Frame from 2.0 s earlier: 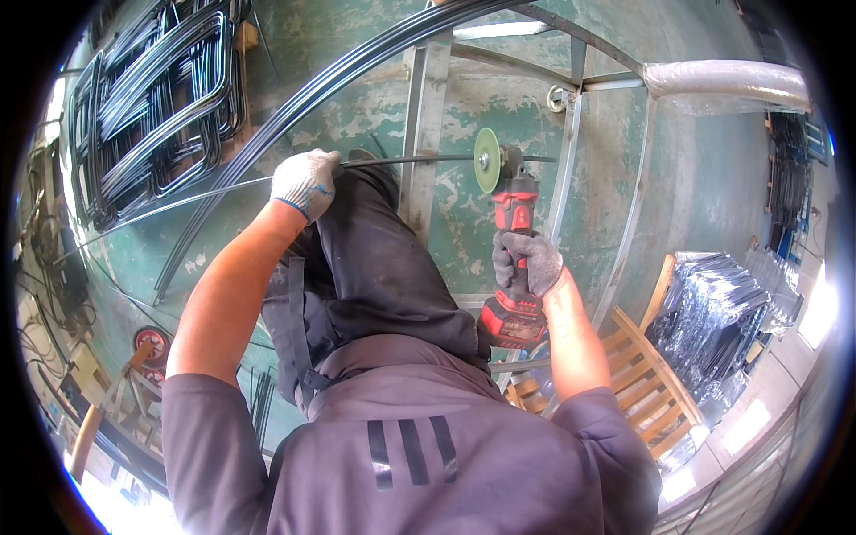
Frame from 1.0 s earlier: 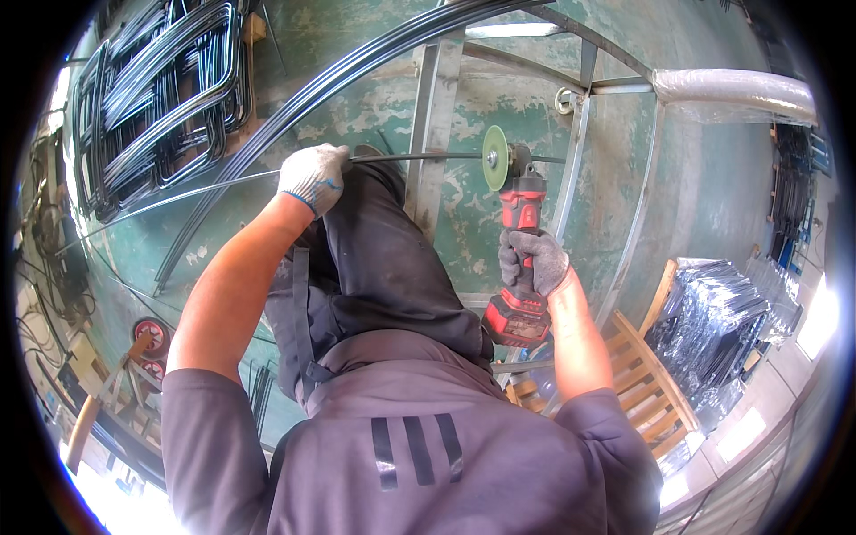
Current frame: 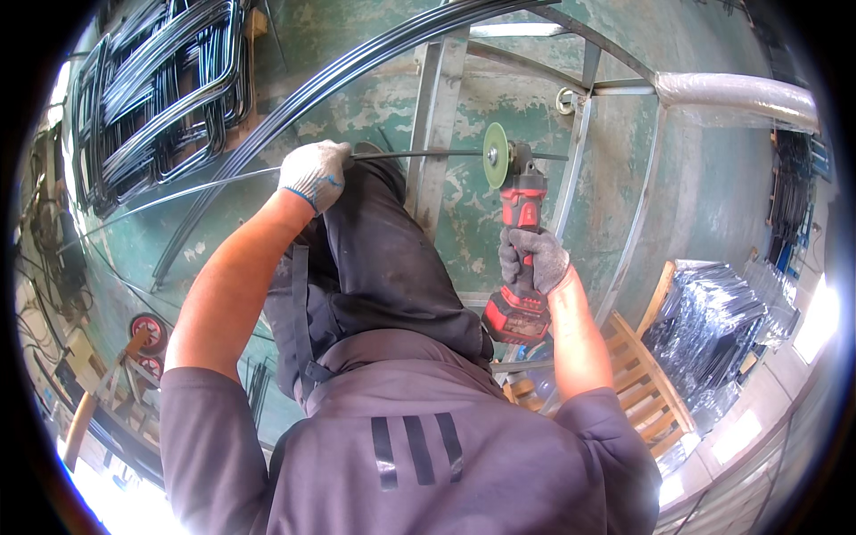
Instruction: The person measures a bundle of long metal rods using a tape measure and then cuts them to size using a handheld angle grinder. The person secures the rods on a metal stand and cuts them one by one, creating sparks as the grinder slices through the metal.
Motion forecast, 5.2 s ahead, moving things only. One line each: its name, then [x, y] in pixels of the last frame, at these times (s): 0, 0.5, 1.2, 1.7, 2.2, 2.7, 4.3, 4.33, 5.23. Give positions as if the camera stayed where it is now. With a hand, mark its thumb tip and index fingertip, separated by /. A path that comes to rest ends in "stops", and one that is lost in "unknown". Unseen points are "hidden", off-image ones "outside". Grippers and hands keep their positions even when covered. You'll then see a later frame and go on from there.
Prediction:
red cordless angle grinder: [520, 230] [522, 230] [520, 232] [519, 230] [516, 229] [514, 230] [533, 240] [532, 241] [540, 259]
long thin metal rod: [308, 163] [307, 163] [307, 162] [307, 161] [307, 163] [307, 163] [235, 231] [234, 234] [251, 206]
left hand: [336, 165]/[342, 161] [336, 165]/[342, 160] [340, 164]/[343, 158] [340, 164]/[343, 159] [340, 164]/[341, 160] [337, 164]/[341, 158] [264, 226]/[258, 223] [259, 229]/[254, 227] [350, 87]/[343, 75]
right hand: [510, 234]/[510, 239] [510, 233]/[512, 239] [507, 235]/[509, 241] [506, 233]/[510, 243] [504, 231]/[505, 237] [501, 232]/[503, 240] [518, 242]/[517, 246] [518, 242]/[517, 246] [528, 255]/[524, 254]

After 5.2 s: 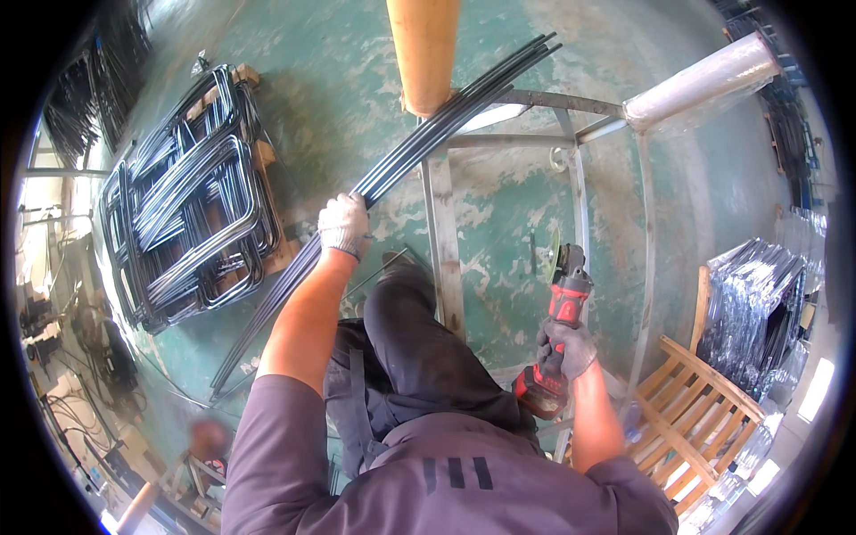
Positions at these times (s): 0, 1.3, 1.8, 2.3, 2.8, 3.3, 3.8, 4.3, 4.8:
red cordless angle grinder: [562, 328] [575, 242] [580, 285] [546, 324] [536, 324] [536, 322] [537, 318] stops
long thin metal rod: [344, 217] [336, 287] [350, 283] stops
left hand: [362, 215]/[353, 204] [373, 288]/[377, 279] [387, 286]/[392, 282] stops
right hand: [550, 328]/[546, 327] [556, 242]/[561, 242] [563, 283]/[565, 280] [541, 328]/[534, 329] [527, 329]/[529, 332] [526, 327]/[529, 330] [528, 323]/[533, 328] stops

